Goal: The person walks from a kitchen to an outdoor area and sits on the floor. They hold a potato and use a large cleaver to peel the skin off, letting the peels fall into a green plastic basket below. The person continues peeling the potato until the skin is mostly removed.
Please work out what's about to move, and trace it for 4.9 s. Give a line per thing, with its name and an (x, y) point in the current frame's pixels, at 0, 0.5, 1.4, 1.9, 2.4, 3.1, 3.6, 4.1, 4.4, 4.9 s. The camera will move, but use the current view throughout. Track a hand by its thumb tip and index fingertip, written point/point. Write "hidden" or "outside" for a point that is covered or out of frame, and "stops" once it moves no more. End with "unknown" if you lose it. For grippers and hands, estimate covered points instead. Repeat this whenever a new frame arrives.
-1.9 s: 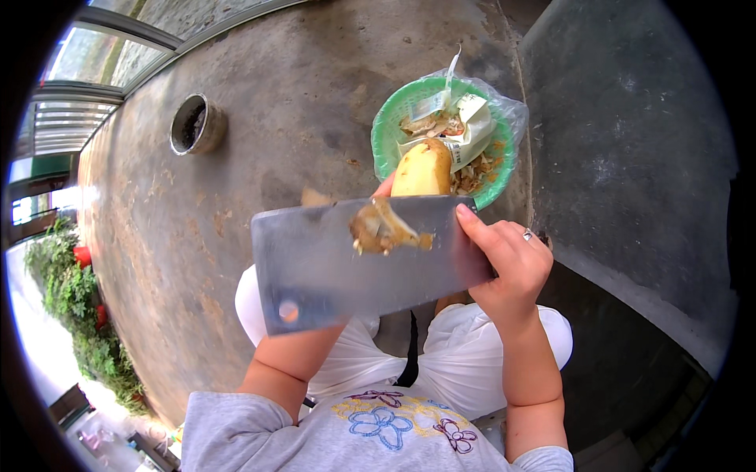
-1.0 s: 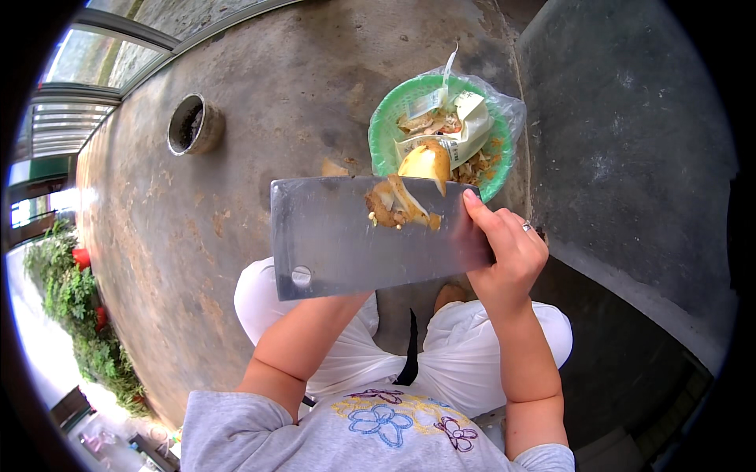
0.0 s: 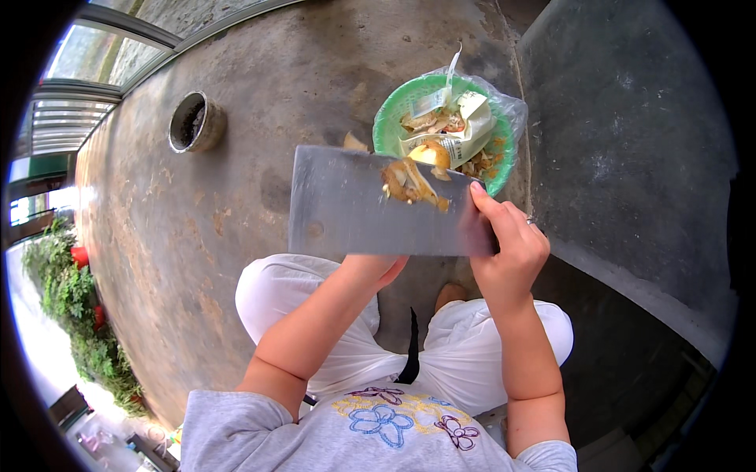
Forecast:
large steel cleaver: (392, 206) (456, 151) (416, 177) (382, 227) (404, 198) (487, 169) (369, 260) (364, 262) (390, 228) (362, 269)
partly peeled potato: (429, 156) (428, 193) (420, 226) (424, 173) (413, 239) (414, 190) (408, 175) (415, 182) (404, 163) (411, 182)
left hand: (411, 203)/(417, 180) (429, 209)/(427, 164) (426, 208)/(421, 167) (397, 191)/(407, 158) (416, 214)/(411, 189) (412, 180)/(418, 157) (361, 155)/(425, 158) (367, 162)/(423, 161) (358, 169)/(415, 161) (359, 162)/(410, 152)
right hand: (479, 217)/(478, 186) (506, 206)/(506, 193) (496, 215)/(497, 189) (474, 233)/(461, 197) (490, 219)/(481, 188) (512, 206)/(511, 186) (455, 234)/(446, 213) (452, 232)/(442, 214) (469, 221)/(463, 194) (453, 234)/(444, 212)

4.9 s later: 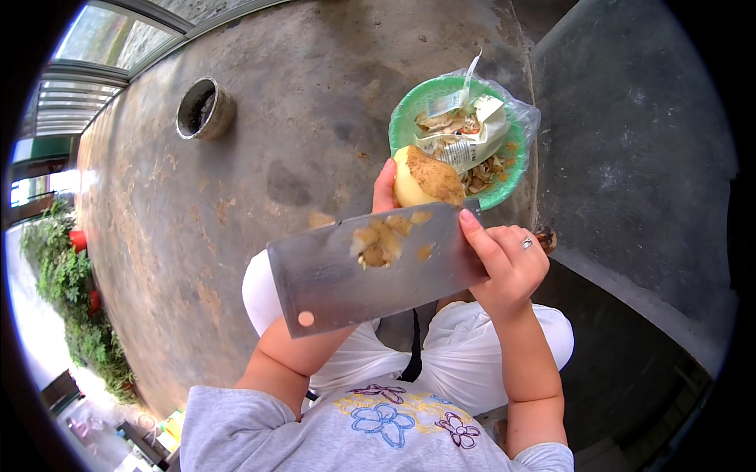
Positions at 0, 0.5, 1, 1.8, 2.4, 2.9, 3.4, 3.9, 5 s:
large steel cleaver: (378, 264) (389, 268) (395, 254) (382, 253) (400, 241) (462, 153) (383, 276) (392, 273) (405, 274)
partly peeled potato: (428, 181) (421, 175) (422, 171) (425, 177) (407, 169) (417, 186) (440, 186) stops
left hand: (376, 158)/(429, 151) (369, 154)/(424, 145) (375, 157)/(428, 152) (382, 166)/(436, 165) (373, 168)/(421, 168) (382, 162)/(428, 153) (392, 151)/(446, 153) (412, 154)/(448, 160) (412, 161)/(441, 163)
right hand: (469, 234)/(463, 212) (484, 229)/(478, 207) (487, 226)/(483, 203) (476, 226)/(468, 203) (481, 220)/(477, 199) (512, 222)/(512, 198) (475, 259)/(470, 243) (482, 247)/(477, 232) (491, 237)/(489, 222)

